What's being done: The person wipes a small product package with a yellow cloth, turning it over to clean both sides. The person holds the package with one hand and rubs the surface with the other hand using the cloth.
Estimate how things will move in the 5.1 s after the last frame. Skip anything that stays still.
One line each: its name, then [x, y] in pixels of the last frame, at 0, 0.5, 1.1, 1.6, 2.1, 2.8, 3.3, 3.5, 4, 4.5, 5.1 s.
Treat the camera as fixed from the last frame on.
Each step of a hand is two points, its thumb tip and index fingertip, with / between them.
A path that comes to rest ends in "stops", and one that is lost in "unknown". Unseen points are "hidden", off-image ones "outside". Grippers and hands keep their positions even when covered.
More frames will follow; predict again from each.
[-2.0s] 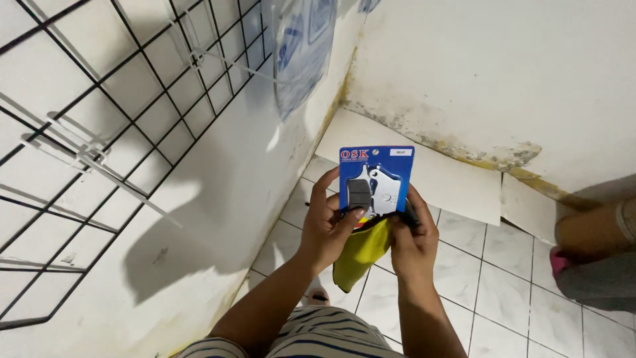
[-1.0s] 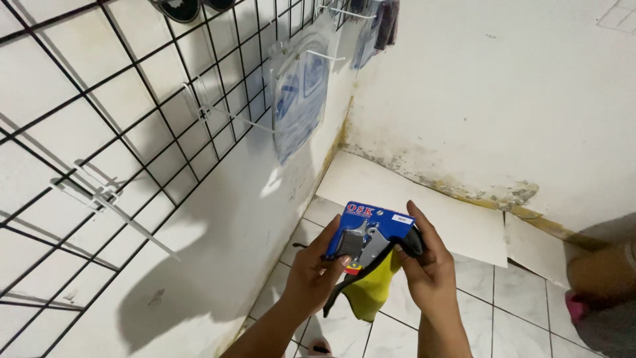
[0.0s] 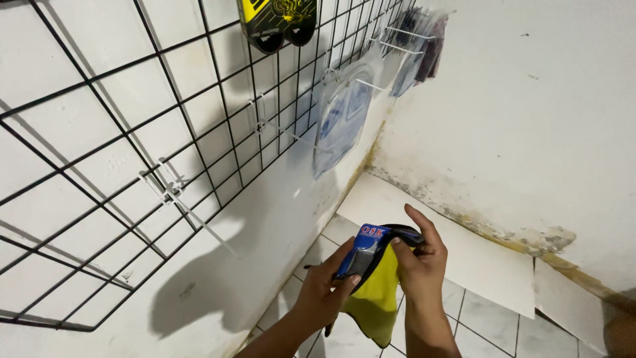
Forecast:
blue brake pad package: [366, 252] [362, 249] [367, 255] [388, 283] [386, 282] [380, 293] [378, 287] [380, 282] [379, 285] stops
yellow cloth with dark edge: [377, 293] [369, 284] [376, 287] [396, 318] [403, 314] [396, 318] [397, 306] [392, 305] [396, 311] stops
left hand: [353, 283]/[353, 242] [348, 280]/[349, 239] [353, 286]/[361, 247] [365, 304]/[385, 268] [364, 306]/[381, 262] [367, 309]/[388, 273] [369, 305]/[384, 273] [367, 302]/[380, 269] [367, 304]/[383, 272] stops
right hand: [394, 243]/[407, 208] [387, 240]/[404, 207] [399, 245]/[405, 222] [415, 288]/[414, 250] [436, 275]/[446, 246] [404, 279]/[403, 252] [403, 281]/[405, 254] [411, 281]/[409, 248] [404, 279]/[408, 245] [406, 281]/[408, 246] [401, 283]/[408, 246]

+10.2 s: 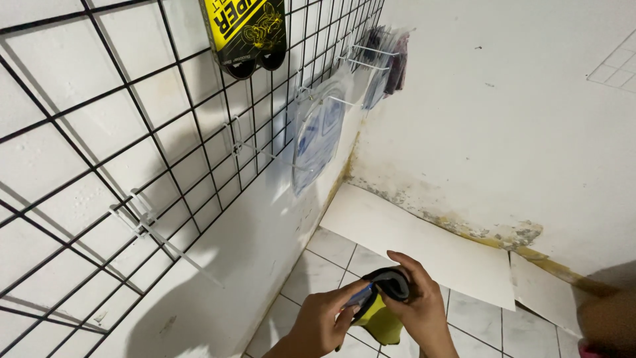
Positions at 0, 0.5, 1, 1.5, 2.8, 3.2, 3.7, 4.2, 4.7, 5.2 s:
blue brake pad package: [361, 295] [367, 291] [363, 287] [365, 287] [361, 276] [362, 279] [365, 280] [365, 281] [364, 284] [371, 290]
left hand: [348, 313]/[366, 282] [349, 313]/[368, 283] [349, 306]/[362, 278] [346, 304]/[367, 277] [343, 295]/[350, 267] [344, 299]/[352, 267] [348, 303]/[358, 269] [347, 303]/[357, 268] [347, 307]/[356, 272] [353, 314]/[364, 280]
right hand: [384, 298]/[389, 255] [404, 295]/[391, 252] [392, 283]/[392, 250] [392, 289]/[392, 251] [394, 283]/[404, 247] [391, 278]/[400, 244] [396, 276]/[409, 244] [394, 277]/[409, 240] [390, 282]/[407, 242] [401, 275]/[405, 251]

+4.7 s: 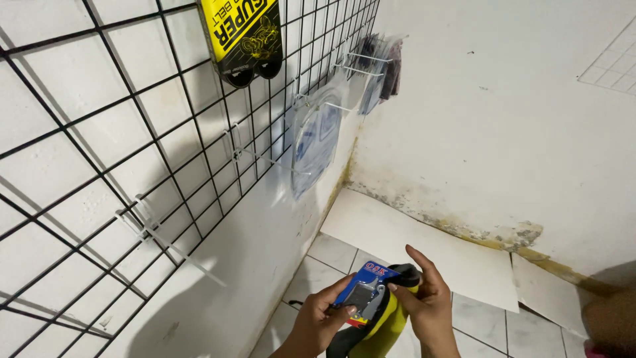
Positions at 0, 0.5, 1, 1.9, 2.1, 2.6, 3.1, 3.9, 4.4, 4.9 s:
blue brake pad package: [366, 291] [372, 297] [371, 300] [374, 283] [374, 280] [372, 282] [350, 259] [372, 274] stops
yellow cloth with dark edge: [383, 327] [386, 330] [387, 328] [382, 326] [379, 325] [376, 324] [353, 322] [371, 312] stops
left hand: [348, 314]/[357, 279] [354, 321]/[365, 287] [356, 321]/[364, 288] [353, 311]/[354, 274] [352, 308]/[351, 270] [348, 306]/[349, 272] [339, 285]/[327, 255] [358, 305]/[356, 270] [358, 308]/[354, 268] [359, 310]/[357, 272]
right hand: [392, 289]/[407, 248] [403, 282]/[406, 257] [397, 286]/[411, 252] [402, 280]/[404, 250] [394, 287]/[396, 257] [391, 289]/[389, 257] [368, 295]/[366, 267] [380, 283]/[397, 248] stops

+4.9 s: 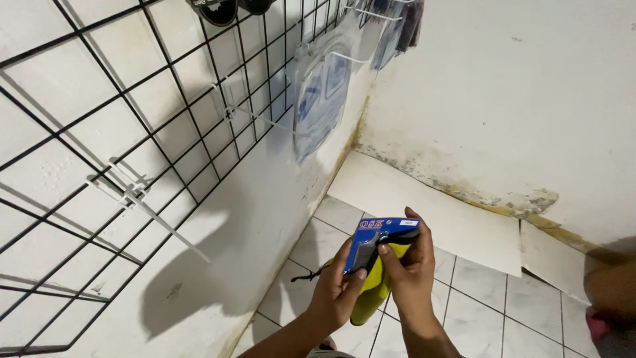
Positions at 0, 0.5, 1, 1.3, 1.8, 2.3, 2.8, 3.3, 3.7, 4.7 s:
yellow cloth with dark edge: [374, 282] [372, 287] [376, 292] [375, 293] [374, 292] [365, 294] [374, 293] stops
left hand: [362, 276]/[362, 237] [359, 274]/[360, 234] [363, 280]/[367, 244] [362, 281]/[367, 245] [360, 278]/[362, 241] [350, 268]/[355, 232] [353, 272]/[359, 236] [356, 274]/[363, 242] [360, 278]/[368, 243] [354, 269]/[357, 232]
right hand: [382, 250]/[409, 211] [385, 256]/[413, 215] [386, 260]/[413, 218] [386, 260]/[411, 219] [382, 265]/[410, 218] [395, 255]/[395, 224] [393, 253]/[397, 217] [391, 248]/[405, 207] [378, 254]/[431, 205] [398, 247]/[425, 204]

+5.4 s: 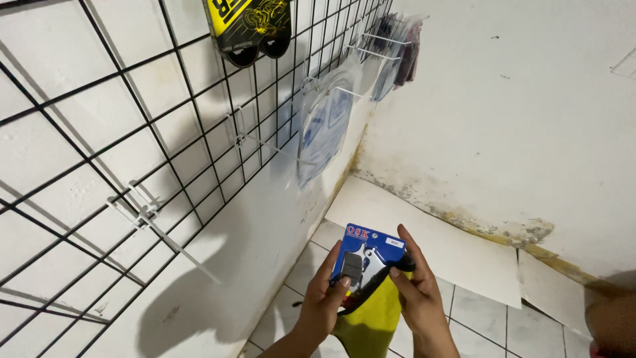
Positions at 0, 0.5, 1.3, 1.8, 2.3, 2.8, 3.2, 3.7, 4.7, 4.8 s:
blue brake pad package: [369, 260] [378, 271] [378, 265] [376, 268] [379, 269] [376, 267] [373, 266] [377, 263] [374, 250] [375, 249]
yellow cloth with dark edge: [374, 315] [378, 309] [374, 311] [376, 315] [378, 309] [376, 314] [374, 312] [378, 304] [370, 302] [370, 302]
left hand: [347, 286]/[343, 245] [358, 300]/[362, 262] [359, 296]/[357, 257] [359, 301]/[357, 262] [361, 301]/[359, 263] [362, 302]/[360, 262] [359, 298]/[358, 260] [362, 295]/[360, 256] [356, 279]/[353, 241] [357, 280]/[354, 241]
right hand: [391, 271]/[399, 230] [387, 266]/[412, 226] [389, 271]/[391, 254] [383, 280]/[391, 249] [385, 281]/[421, 233] [385, 278]/[411, 230] [383, 277]/[408, 231] [385, 273]/[412, 226] [374, 280]/[399, 232] [375, 277]/[398, 232]

